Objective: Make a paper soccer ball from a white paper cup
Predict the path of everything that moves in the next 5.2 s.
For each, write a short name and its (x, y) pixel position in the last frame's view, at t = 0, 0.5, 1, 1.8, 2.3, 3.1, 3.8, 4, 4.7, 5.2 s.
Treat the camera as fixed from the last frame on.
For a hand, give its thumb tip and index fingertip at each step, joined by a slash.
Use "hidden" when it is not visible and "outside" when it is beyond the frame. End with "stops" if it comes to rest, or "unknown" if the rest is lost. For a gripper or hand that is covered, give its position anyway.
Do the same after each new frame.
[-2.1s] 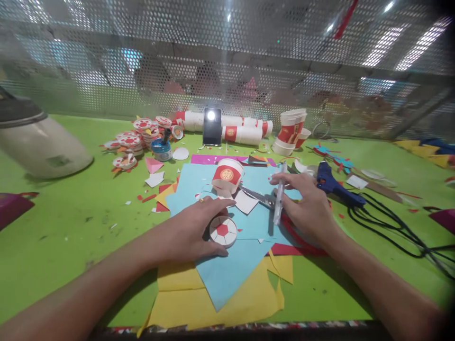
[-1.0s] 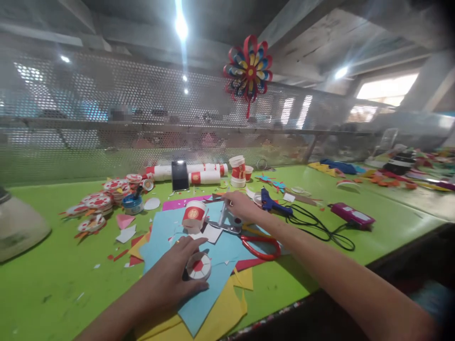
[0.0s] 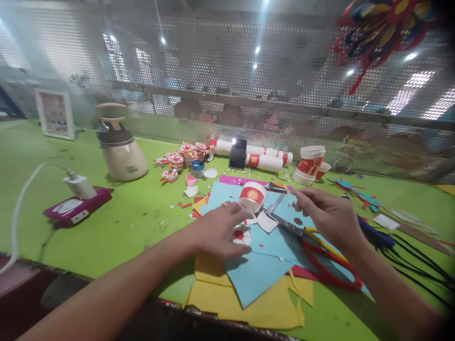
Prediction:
scissors with red and yellow handles: (296, 230) (296, 230) (296, 230) (296, 230) (296, 230) (296, 230) (296, 231) (294, 230) (319, 231) (344, 281)
small red paper piece: hidden hidden hidden (238, 200) (266, 222) (271, 238) (266, 217) (278, 243) (285, 267) (299, 272)
left hand: (250, 251)/(256, 220) (191, 205)/(190, 198) (192, 208)/(191, 199) (240, 205)/(235, 208) (279, 231)/(269, 231) (286, 242)/(267, 252) (274, 225)/(263, 238) (286, 249)/(272, 258) (288, 269)/(274, 288) (295, 276)/(287, 294)
right hand: (297, 195)/(292, 200) (294, 199)/(290, 204) (296, 198)/(292, 203) (288, 206)/(285, 213) (278, 225)/(274, 235) (270, 237)/(275, 241) (329, 254)/(306, 236) (331, 258)/(300, 228) (341, 253)/(316, 231) (388, 317)/(347, 295)

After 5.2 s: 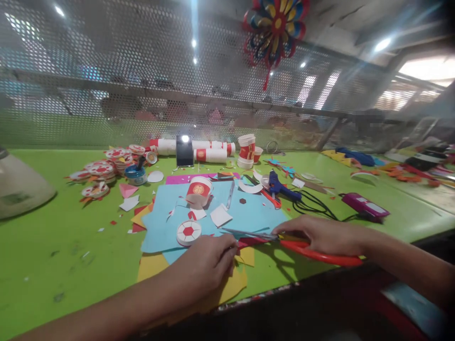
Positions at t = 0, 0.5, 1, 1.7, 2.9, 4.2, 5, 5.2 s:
scissors with red and yellow handles: (273, 238) (265, 222) (286, 254) (277, 258) (271, 257) (280, 257) (276, 263) (275, 262)
small red paper piece: (240, 245) (230, 238) (222, 226) (220, 225) (217, 230) stops
left hand: (237, 250)/(232, 269) (230, 238)/(230, 259) (227, 229)/(227, 241) (225, 228)/(226, 239) (223, 231)/(223, 245) (226, 226)/(225, 244) (223, 231)/(225, 241) (224, 231)/(225, 243)
right hand: (296, 250)/(275, 247) (291, 236)/(262, 226) (299, 287)/(278, 256) (286, 290)/(267, 259) (271, 280)/(259, 262) (287, 293)/(271, 260) (277, 291)/(276, 280) (278, 286)/(279, 279)

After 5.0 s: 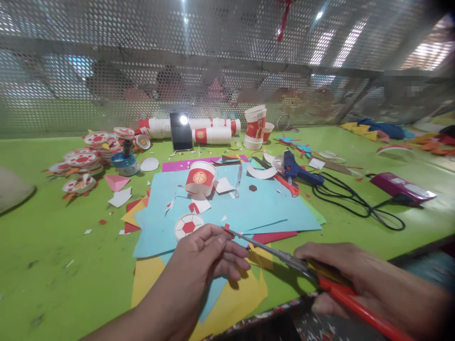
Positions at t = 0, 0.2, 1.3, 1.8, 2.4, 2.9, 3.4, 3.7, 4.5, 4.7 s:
right hand: (306, 305)/(299, 285) (305, 299)/(304, 285) (310, 297)/(293, 257) (313, 299)/(293, 260) (307, 300)/(293, 268) (305, 296)/(292, 268) (304, 297)/(289, 268) (308, 296)/(297, 271) (312, 311)/(299, 277) (316, 308)/(299, 272)

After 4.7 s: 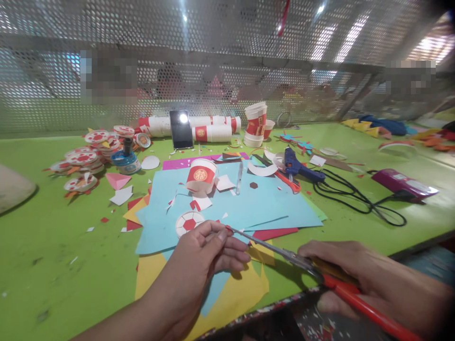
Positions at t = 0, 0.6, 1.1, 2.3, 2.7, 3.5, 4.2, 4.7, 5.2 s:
scissors with red and yellow handles: (303, 262) (305, 263) (304, 263) hidden (280, 206) (267, 202) (267, 208) (270, 212) (270, 212)
small red paper piece: (228, 228) (228, 229) (228, 229) (228, 230) (220, 222) (194, 213) (188, 208) (190, 207) (184, 207)
left hand: (231, 226)/(233, 238) (233, 228)/(233, 238) (229, 230)/(233, 239) (233, 227)/(233, 239) (224, 219)/(221, 232) (200, 212)/(194, 220) (189, 217)/(183, 224) (190, 212)/(185, 220) (186, 207)/(182, 215)
right hand: (317, 302)/(300, 268) (320, 299)/(303, 274) (311, 299)/(299, 279) unknown

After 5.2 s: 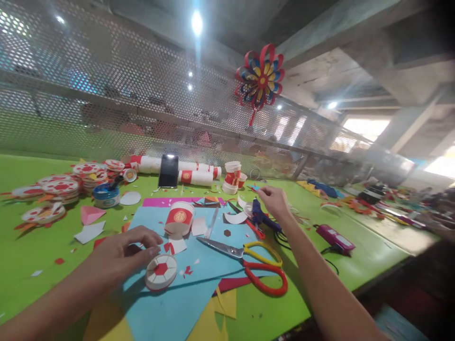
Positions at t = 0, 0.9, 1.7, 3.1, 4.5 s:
small red paper piece: (159, 248) (161, 257) (159, 254) hidden hidden
blue hot glue gun: (260, 215) hidden (226, 209) (200, 249) (189, 253)
left hand: (163, 248)/(154, 258) (163, 260)/(153, 267) (162, 253)/(154, 251) (166, 291)/(157, 283) (165, 290)/(156, 286)

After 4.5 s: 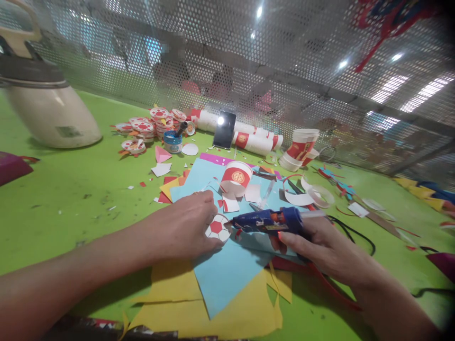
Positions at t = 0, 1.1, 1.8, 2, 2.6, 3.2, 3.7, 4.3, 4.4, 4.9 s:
blue hot glue gun: (275, 222) (291, 227) (291, 201) (285, 202) (287, 197) stops
left hand: (220, 239)/(211, 232) (218, 240)/(207, 233) (218, 237)/(211, 231) (218, 237)/(212, 230) (223, 243)/(215, 224) (226, 209)/(231, 209) (226, 210)/(230, 208) (232, 210)/(236, 205) (232, 209)/(235, 203) (234, 211)/(233, 200)
right hand: (273, 233)/(282, 250) (289, 247)/(281, 250) (298, 213)/(288, 199) (295, 213)/(281, 201) (297, 202)/(289, 193) (252, 216)/(243, 221) (232, 210)/(230, 216) (235, 208)/(235, 213) stops

